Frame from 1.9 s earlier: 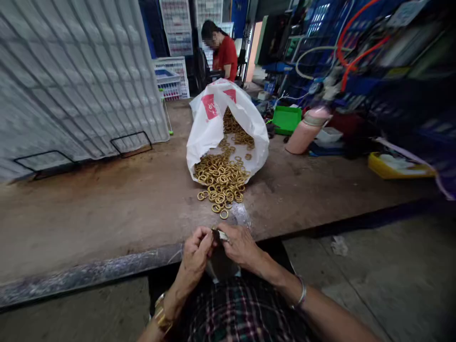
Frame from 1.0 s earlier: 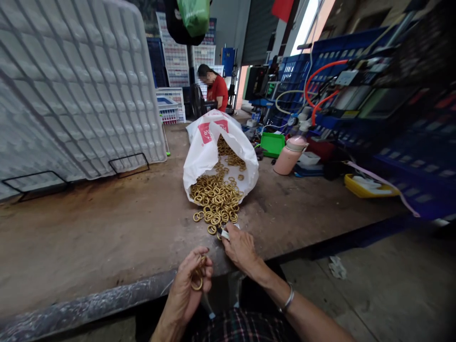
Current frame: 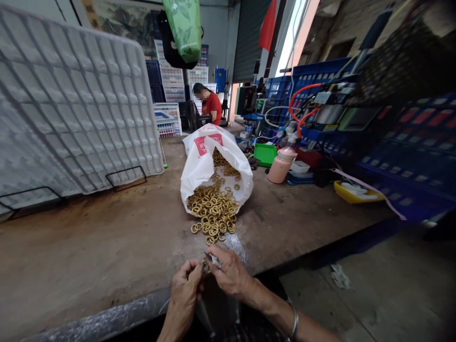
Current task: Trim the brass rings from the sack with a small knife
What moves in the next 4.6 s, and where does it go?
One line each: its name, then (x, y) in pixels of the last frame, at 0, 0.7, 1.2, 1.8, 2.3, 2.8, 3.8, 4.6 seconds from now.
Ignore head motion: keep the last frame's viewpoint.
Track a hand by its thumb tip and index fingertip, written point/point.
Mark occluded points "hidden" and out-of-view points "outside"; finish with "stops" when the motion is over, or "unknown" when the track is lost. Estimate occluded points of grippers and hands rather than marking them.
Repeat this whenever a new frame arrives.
small knife with white-wrapped handle: (214, 259) (221, 255) (218, 256) (212, 269) (219, 251) (210, 248) (212, 251) (210, 260)
handful of brass rings: (197, 280) (196, 279) hidden hidden (202, 297) (190, 291) (186, 275) (194, 286)
brass ring: (210, 240) (210, 240) (210, 240) (210, 240) (210, 240) (209, 239) (200, 261) (199, 261)
left hand: (204, 260)/(204, 272) (210, 265)/(212, 267) (205, 268)/(207, 276) (205, 265)/(205, 276) (206, 270)/(207, 282) (195, 268)/(197, 261) (203, 260)/(202, 265) (199, 261)/(200, 269)
right hand: (210, 259)/(206, 261) (211, 257)/(214, 266) (209, 257)/(206, 266) (217, 271)/(210, 271) (222, 255)/(217, 251) (216, 251)/(209, 243) (203, 256)/(210, 261) (210, 262)/(206, 264)

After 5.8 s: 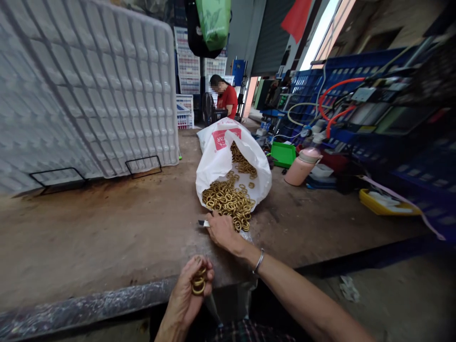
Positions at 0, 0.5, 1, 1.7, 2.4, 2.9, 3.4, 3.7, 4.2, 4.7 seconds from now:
small knife with white-wrapped handle: (205, 223) (211, 226) (221, 240) (222, 245) (214, 255) (219, 239) (209, 222) (209, 219) (218, 230) (225, 232)
handful of brass rings: (199, 281) (198, 272) (202, 274) (208, 278) (209, 283) (209, 287) (196, 281) (196, 278) hidden hidden
brass ring: hidden (206, 232) (210, 248) (212, 252) (207, 252) (215, 258) hidden hidden hidden hidden
brass ring: hidden hidden (212, 221) (212, 221) (212, 221) (212, 221) (212, 226) (212, 230) (212, 235) (216, 238)
left hand: (202, 259)/(204, 262) (201, 249)/(200, 251) (210, 252)/(212, 252) (211, 253)/(211, 259) (208, 252)/(209, 260) (211, 261)/(213, 272) (200, 258)/(203, 260) (202, 257)/(201, 261) (203, 244)/(202, 242) (214, 237)/(214, 243)
right hand: (209, 224)/(208, 221) (209, 229)/(209, 228) (210, 240)/(212, 247) (213, 245)/(216, 255) (220, 260)/(214, 256) (225, 241)/(220, 239) (213, 221)/(213, 220) (212, 221)/(211, 216) (216, 233)/(214, 231) (223, 233)/(217, 231)

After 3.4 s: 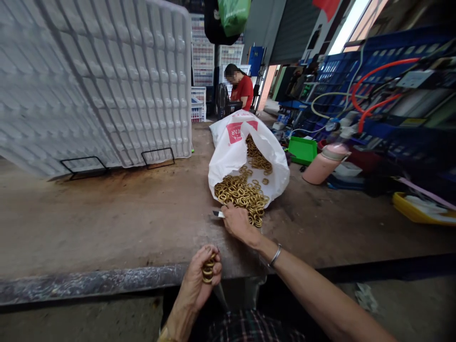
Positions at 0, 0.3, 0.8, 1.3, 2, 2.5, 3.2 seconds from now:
small knife with white-wrapped handle: (220, 215) (221, 212) (229, 223) (237, 226) (240, 231) (238, 235) (229, 245)
handful of brass rings: (208, 270) (208, 267) hidden hidden (225, 258) hidden hidden
brass ring: (224, 219) (224, 223) (224, 228) (228, 231) (231, 238) stops
left hand: (212, 248)/(215, 250) (214, 248)/(213, 251) (215, 236)/(214, 234) (226, 230)/(225, 236) (231, 235)/(229, 239) (228, 240)/(227, 246) (226, 242)/(225, 249)
right hand: (224, 214)/(224, 213) (224, 214)/(223, 210) (228, 226)/(226, 224) (234, 227)/(229, 224) (231, 230)/(236, 239) (229, 232)/(229, 241) (235, 251)/(229, 246)

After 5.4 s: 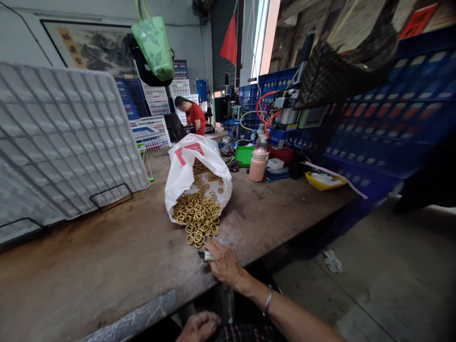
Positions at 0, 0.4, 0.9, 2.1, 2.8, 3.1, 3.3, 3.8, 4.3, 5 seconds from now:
small knife with white-wrapped handle: (207, 256) (216, 247) (206, 260) (198, 268) (198, 262) (202, 238) (201, 238) (203, 237) (197, 249) (193, 255)
brass ring: hidden (206, 250) (193, 266) (185, 270) (193, 279) (171, 276) (172, 273) hidden hidden hidden
right hand: (212, 258)/(205, 253) (209, 249)/(206, 249) (195, 262)/(198, 270) (198, 269)/(194, 273) (203, 264)/(198, 262) (202, 240)/(200, 234) (201, 240)/(199, 236) (203, 239)/(201, 238) (189, 257)/(190, 261) (185, 261)/(189, 269)

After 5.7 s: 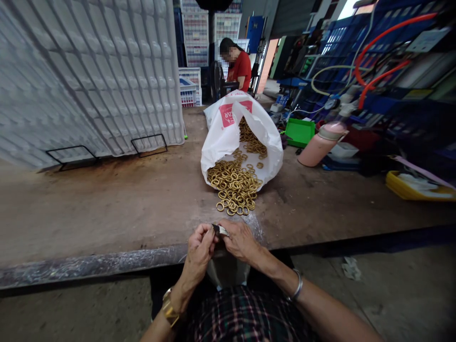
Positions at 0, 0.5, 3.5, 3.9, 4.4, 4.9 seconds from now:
small knife with white-wrapped handle: (221, 230) (220, 227) hidden hidden hidden (224, 218)

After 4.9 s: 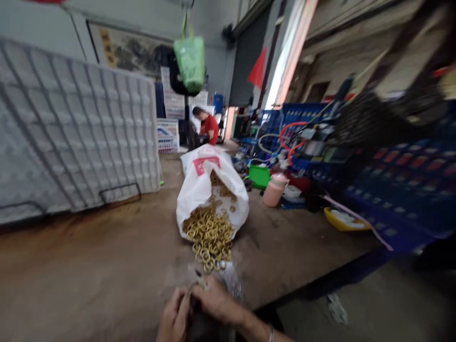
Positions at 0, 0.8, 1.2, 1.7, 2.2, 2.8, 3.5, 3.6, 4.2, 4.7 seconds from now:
small knife with white-wrapped handle: (201, 279) (204, 290) (203, 302) (196, 312) (196, 314) (214, 264) (206, 263) (205, 275) (203, 279) (202, 281)
brass ring: hidden (188, 308) (189, 305) (187, 310) (188, 312) (190, 322) hidden hidden hidden hidden
left hand: (192, 293)/(193, 307) (185, 308)/(188, 318) (185, 311)/(184, 324) (186, 312)/(184, 321) (188, 314)/(186, 328) (190, 314)/(193, 327) (189, 302)/(189, 310) (189, 295)/(187, 296) (186, 293)/(185, 304) (187, 296)/(189, 301)
right hand: (193, 288)/(189, 295) (191, 299)/(188, 311) (195, 303)/(189, 311) (203, 319)/(190, 310) (205, 322)/(195, 313) (216, 269)/(212, 263) (210, 268)/(206, 263) (207, 277)/(201, 273) (192, 283)/(197, 298) (191, 289)/(192, 299)

